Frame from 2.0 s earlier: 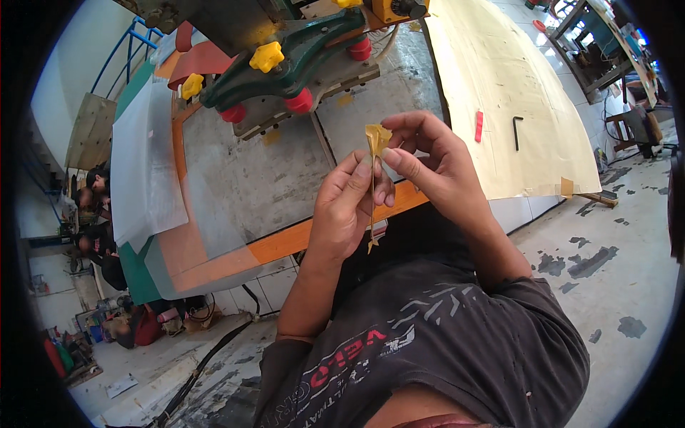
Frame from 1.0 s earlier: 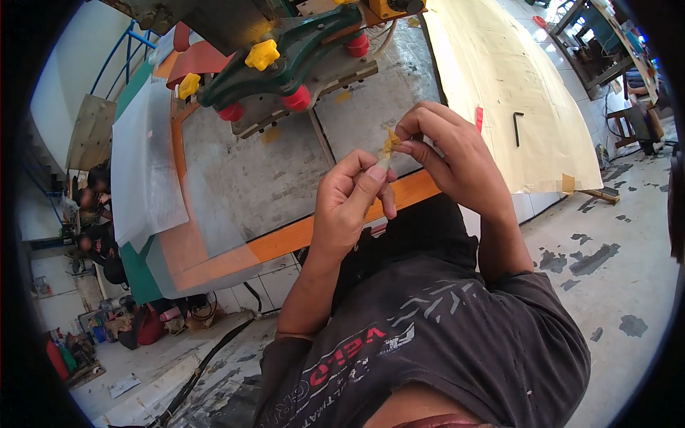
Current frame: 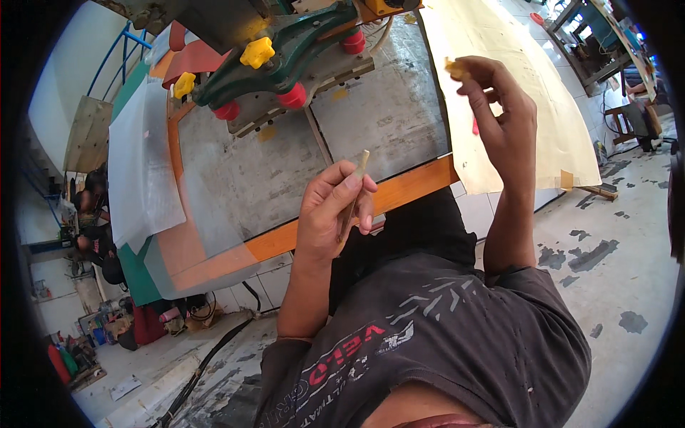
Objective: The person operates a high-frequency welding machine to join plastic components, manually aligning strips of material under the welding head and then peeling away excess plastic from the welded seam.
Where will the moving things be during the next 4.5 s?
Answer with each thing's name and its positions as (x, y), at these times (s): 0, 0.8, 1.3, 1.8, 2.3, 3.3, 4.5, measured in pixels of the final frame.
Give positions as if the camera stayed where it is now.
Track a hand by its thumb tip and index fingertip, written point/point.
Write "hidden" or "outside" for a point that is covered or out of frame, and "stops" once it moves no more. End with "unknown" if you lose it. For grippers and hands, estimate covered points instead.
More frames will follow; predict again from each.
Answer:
crumpled yellow-brown tape scrap: (456, 68) (466, 102) stops
thin yellowish strip: (351, 198) (327, 145) (320, 154) (249, 152) (343, 143) (386, 153) (344, 153)
left hand: (349, 172)/(365, 185) (318, 137)/(315, 116) (307, 143)/(306, 125) (224, 148)/(230, 123) (347, 154)/(345, 116) (377, 167)/(390, 143) (328, 142)/(340, 129)
right hand: (470, 83)/(462, 70) (402, 172)/(405, 155) (384, 184)/(391, 176) (417, 182)/(424, 176) (438, 126)/(433, 119) (397, 149)/(398, 137) (383, 193)/(387, 177)

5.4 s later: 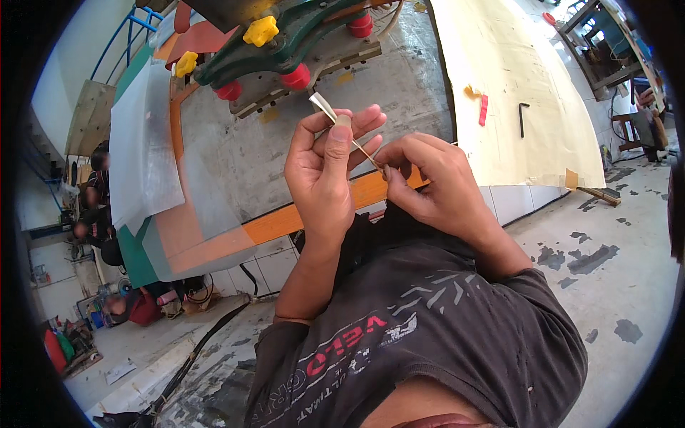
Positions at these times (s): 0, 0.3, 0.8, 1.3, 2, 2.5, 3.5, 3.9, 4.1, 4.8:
thin yellowish strip: (348, 135) (348, 129) (327, 121) (350, 118) (370, 114) (349, 136) (309, 136) (326, 171) (354, 186) (333, 191)
thin yellowish strip: hidden hidden hidden hidden (392, 125) (388, 131) (453, 96) (455, 109) (451, 116) (451, 116)
left hand: (339, 121)/(345, 113) (354, 128)/(357, 114) (365, 135)/(364, 125) (378, 144)/(380, 115) (403, 180)/(364, 107) (360, 142)/(355, 133) (270, 142)/(291, 144) (301, 168)/(313, 171) (346, 184)/(347, 184) (294, 172)/(313, 175)
right hand: (392, 176)/(387, 160) (395, 169)/(391, 154) (397, 163)/(391, 139) (400, 154)/(394, 132) (385, 130)/(391, 118) (376, 143)/(379, 128) (482, 92)/(469, 88) (473, 97)/(481, 75) (389, 191)/(386, 174) (361, 211)/(374, 216)

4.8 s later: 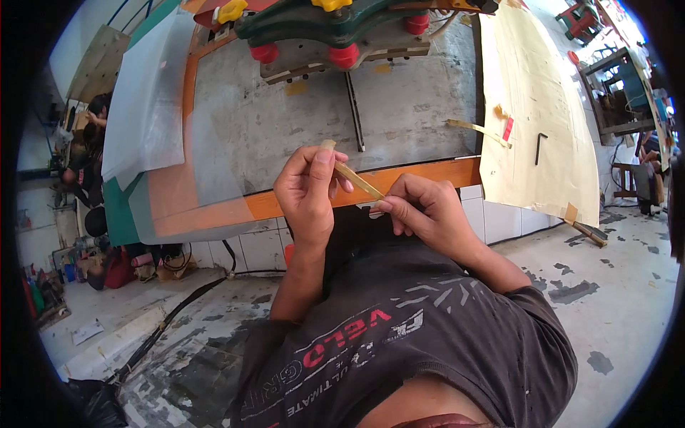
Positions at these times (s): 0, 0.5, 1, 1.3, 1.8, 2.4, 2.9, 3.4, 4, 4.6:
thin yellowish strip: (356, 179) (361, 174) (355, 184) (354, 195) (385, 141) (371, 153) (369, 230) (374, 215) (400, 182) (409, 224)
left hand: (321, 151)/(338, 158) (243, 146)/(264, 153) (320, 152)/(320, 154) (208, 147)/(212, 143) (305, 168)/(308, 152) (306, 166)/(318, 154) (311, 177)/(327, 182) (365, 189)/(362, 192) (365, 178)/(357, 158) (387, 216)/(378, 147)
right hand: (380, 203)/(390, 211) (389, 195)/(396, 207) (381, 206)/(389, 212) (381, 218)/(389, 222) (412, 175)/(405, 171) (403, 176)/(399, 162) (390, 197)/(386, 192) (394, 192)/(386, 173) (409, 166)/(411, 158) (402, 193)/(392, 188)

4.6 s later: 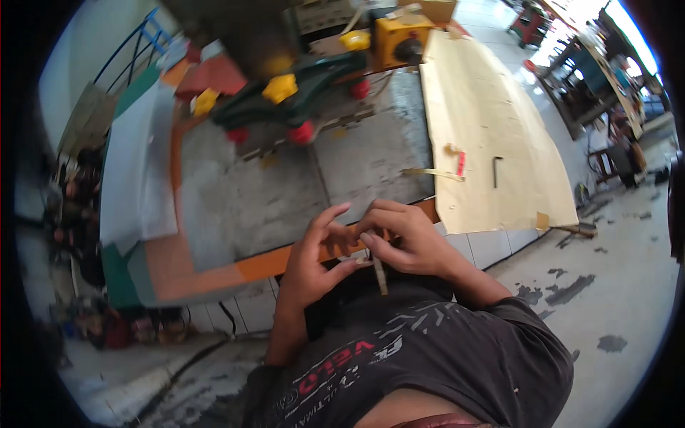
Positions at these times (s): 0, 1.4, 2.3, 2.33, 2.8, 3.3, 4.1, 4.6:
thin yellowish strip: (379, 267) (266, 219) hidden hidden hidden hidden hidden hidden
left hand: (361, 264)/(344, 206) (259, 214)/(256, 209) (265, 100)/(268, 98) (264, 98)/(268, 97) (273, 85)/(281, 87) (285, 128)/(284, 104) (293, 127)/(297, 116) (297, 127)/(303, 119)
right hand: (369, 242)/(361, 239) (369, 203)/(362, 182) (358, 207)/(355, 191) (358, 208)/(355, 191) (358, 210)/(354, 192) stops

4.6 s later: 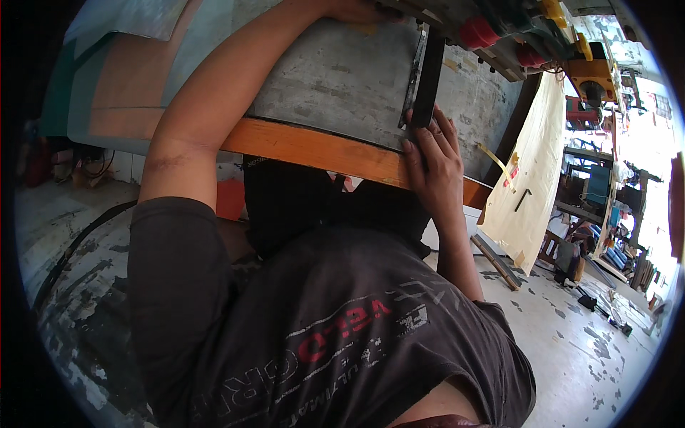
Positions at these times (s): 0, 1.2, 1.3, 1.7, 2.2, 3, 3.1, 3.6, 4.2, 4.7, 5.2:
left hand: (395, 15)/(403, 14) (391, 15)/(397, 12) (390, 13)/(395, 10) (390, 12)/(399, 3) (379, 21)/outside (387, 22)/outside (394, 20)/outside (358, 18)/outside outside outside (379, 67)/(395, 47)

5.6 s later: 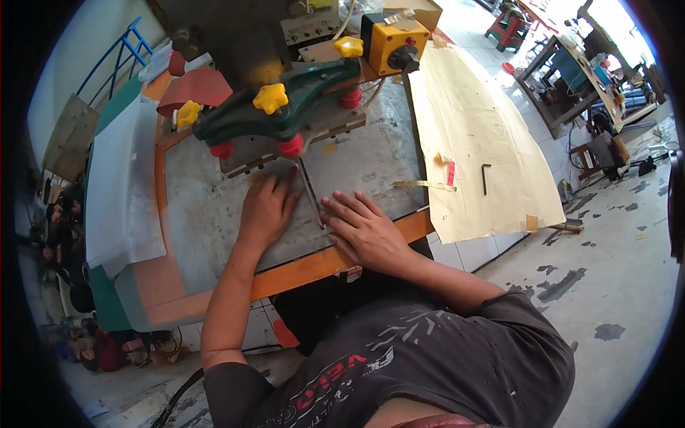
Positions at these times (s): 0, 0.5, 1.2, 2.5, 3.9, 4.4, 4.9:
left hand: (296, 194)/(292, 170) (300, 189)/(296, 166) (305, 187)/(301, 169) stops
right hand: (335, 238)/(324, 215) (340, 236)/(332, 209) (346, 231)/(335, 207) (350, 226)/(341, 202) (350, 178)/(326, 157) (345, 175)/(325, 151) (344, 176)/(324, 154)

